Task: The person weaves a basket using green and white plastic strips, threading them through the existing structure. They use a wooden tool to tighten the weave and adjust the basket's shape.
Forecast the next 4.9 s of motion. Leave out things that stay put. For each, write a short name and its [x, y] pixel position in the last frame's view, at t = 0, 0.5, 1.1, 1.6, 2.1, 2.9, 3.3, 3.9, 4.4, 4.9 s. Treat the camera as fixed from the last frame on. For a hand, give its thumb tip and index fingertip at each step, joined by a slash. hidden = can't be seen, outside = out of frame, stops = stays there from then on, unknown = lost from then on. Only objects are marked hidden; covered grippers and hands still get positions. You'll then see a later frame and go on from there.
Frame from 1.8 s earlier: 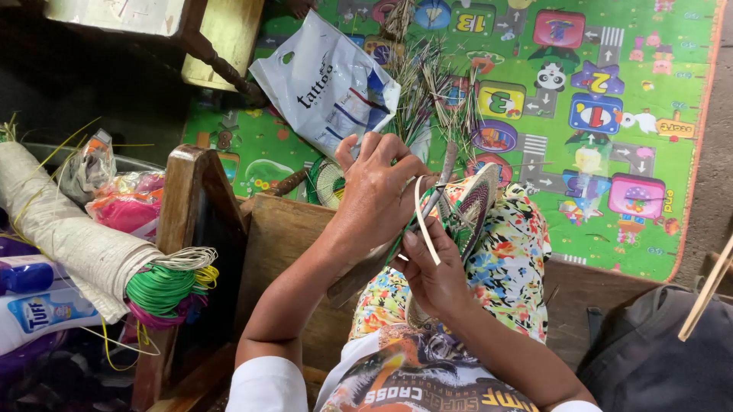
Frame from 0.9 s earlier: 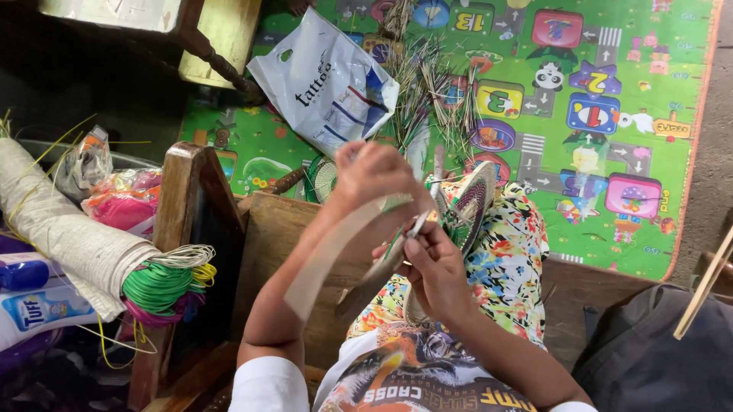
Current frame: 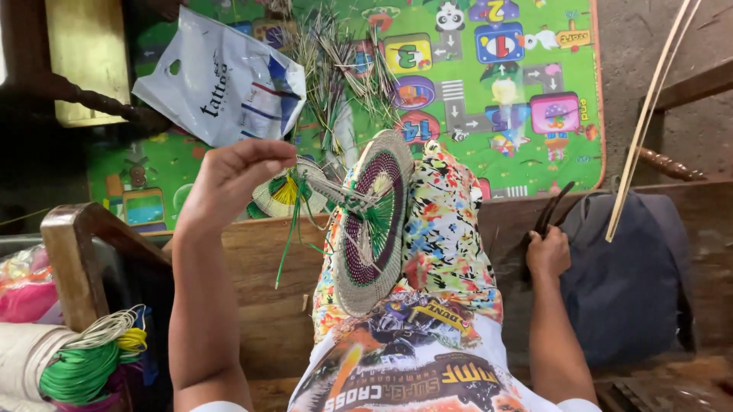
round woven basket piece, white, purple and green: [371, 223] [372, 223] [360, 228] [359, 228] [347, 226] [348, 226] [349, 227] [353, 227] [348, 228] [347, 230]
knife with wooden handle: [542, 223] [538, 239] stops
white plastic strip: hidden hidden [342, 234] [339, 235] [362, 236] [363, 224] [322, 216] [356, 206] [312, 231] [325, 249]
thin metal awl: [559, 200] [494, 233] hidden hidden hidden hidden hidden hidden hidden hidden
left hand: [279, 166]/[289, 150] [289, 183]/[301, 169] [308, 190]/[302, 176] [304, 188]/[295, 177] [266, 179]/[270, 172] [268, 189]/[266, 175] [273, 190]/[270, 179] [279, 193]/[277, 182] [277, 195]/[274, 185] [266, 194]/[277, 188]
right hand: [531, 231]/[546, 228] [489, 241]/[493, 245] [387, 184]/[383, 190] [333, 193]/[339, 211] [302, 195]/[320, 210] [304, 193]/[322, 203] [306, 194]/[324, 201] [314, 194]/[331, 196] [296, 196]/[315, 204] [302, 195]/[322, 201]

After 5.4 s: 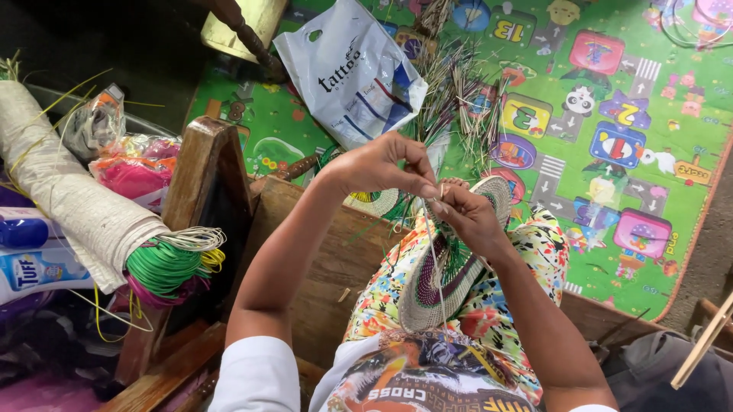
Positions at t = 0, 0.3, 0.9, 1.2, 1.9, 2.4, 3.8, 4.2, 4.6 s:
white plastic strip: [438, 265] [438, 269] [446, 266] [447, 266] [447, 266] [447, 267] [447, 278] [455, 276] [451, 273]
left hand: [438, 201]/[434, 191] [420, 191]/[418, 186] [412, 182]/[408, 180] [412, 183]/[410, 181] [413, 184]/[410, 181] [415, 180]/[411, 179] [418, 188]/[416, 185] [419, 187]/[418, 184] [423, 189]/[420, 179]
right hand: [432, 206]/[445, 219] [431, 206]/[444, 221] [434, 208]/[446, 222] [436, 208]/[449, 224] [437, 209]/[449, 224] [437, 209]/[451, 224] [439, 209]/[458, 226] [439, 214]/[458, 229] [473, 194]/[469, 214]

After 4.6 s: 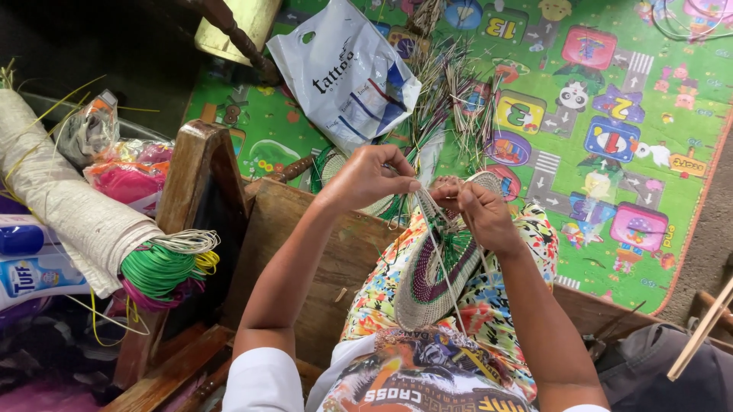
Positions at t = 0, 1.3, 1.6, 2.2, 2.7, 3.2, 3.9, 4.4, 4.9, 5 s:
white plastic strip: [443, 269] [437, 196] [437, 196] [435, 202] [436, 203] [438, 242] [436, 246] [440, 249] [454, 229] [457, 229]
left hand: [413, 187]/[410, 176] [428, 184]/[425, 182] [431, 183]/[424, 180] [429, 183]/[425, 183] [427, 185]/[423, 184] [422, 187]/[421, 178] [423, 183]/[424, 181] [423, 184]/[421, 166] [431, 201]/[424, 182] [432, 198]/[423, 183]
right hand: [463, 190]/[460, 211] [427, 194]/[435, 198] [428, 196]/[435, 200] [428, 196]/[435, 201] [428, 197]/[436, 200] [422, 205]/[438, 202] [421, 212]/[428, 210] [448, 217]/[448, 227] [476, 236]/[477, 244] [477, 245]/[479, 252]

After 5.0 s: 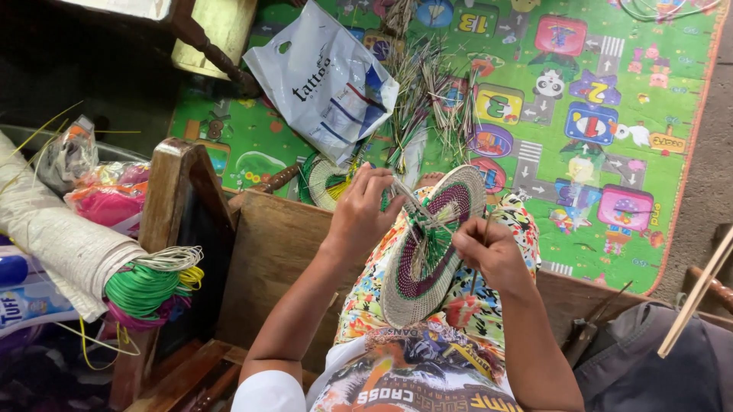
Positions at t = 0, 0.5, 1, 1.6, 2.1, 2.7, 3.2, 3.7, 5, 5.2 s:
white plastic strip: [435, 224] [400, 233] [399, 234] [400, 242] [402, 243] [406, 245] [406, 248] [402, 241] [424, 226] [427, 229]
left hand: [406, 196]/[395, 182] [393, 181]/[389, 184] [392, 181]/[388, 183] [393, 182]/[388, 184] [389, 182]/[389, 180] [417, 205]/[414, 208] [392, 190]/[386, 190] [388, 186]/[384, 184] [380, 179]/[374, 186] [382, 181]/[378, 187]
right hand: [456, 239]/[459, 245] [431, 207]/[422, 196] [422, 206]/[408, 194] [422, 200]/[404, 188] [407, 198]/[405, 189] [403, 201]/[408, 197] [397, 196]/[406, 198] [399, 197]/[407, 197] [407, 196]/[412, 197] [406, 196]/[412, 197]

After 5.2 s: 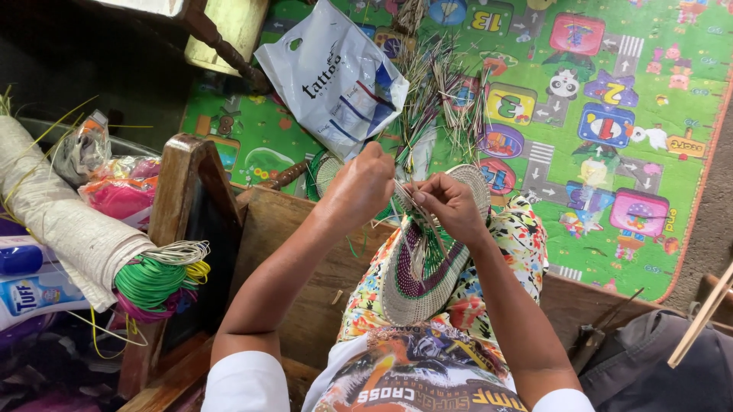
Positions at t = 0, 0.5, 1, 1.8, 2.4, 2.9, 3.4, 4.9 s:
round woven basket piece, white, purple and green: [433, 247] [433, 248] [435, 247] [453, 271] [477, 281] [488, 274] [482, 287] [486, 277]
white plastic strip: [433, 229] [413, 244] [416, 247] [470, 255] [523, 268] [532, 280] [535, 262] [369, 235]
left hand: [389, 179]/[385, 186] [398, 185]/[392, 185] [402, 183]/[398, 177] [461, 220]/[470, 209] [523, 224]/[530, 226] [519, 176]/[514, 179] [532, 274]/[540, 282] [433, 179]/[423, 180]
right hand: [413, 195]/[419, 196] [428, 188]/[426, 206] [427, 206]/[430, 218] [470, 232]/[480, 212] [514, 246]/[525, 230] [529, 261]/[552, 224] [534, 264]/[539, 236] [528, 265]/[535, 243]

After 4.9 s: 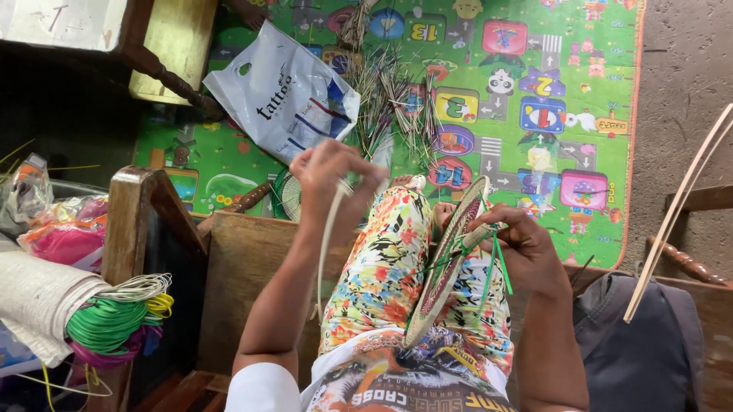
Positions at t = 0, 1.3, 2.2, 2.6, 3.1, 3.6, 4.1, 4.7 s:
round woven basket piece, white, purple and green: [447, 261] [440, 265] [441, 259] [439, 260] [434, 267] [433, 263] [427, 263] [423, 254]
left hand: [381, 173]/[371, 175] [468, 234]/[471, 234] [466, 209]/[465, 189] [425, 151]/[422, 157] [451, 214]/[438, 218] [163, 133]/[57, 160] [441, 236]/[444, 230] [427, 213]/[424, 210]
right hand: [483, 244]/[485, 222] [477, 238]/[490, 225] [471, 237]/[474, 214] [466, 232]/[468, 205] [463, 230]/[466, 206] [457, 228]/[454, 202] [455, 224]/[467, 176] [459, 227]/[452, 219]

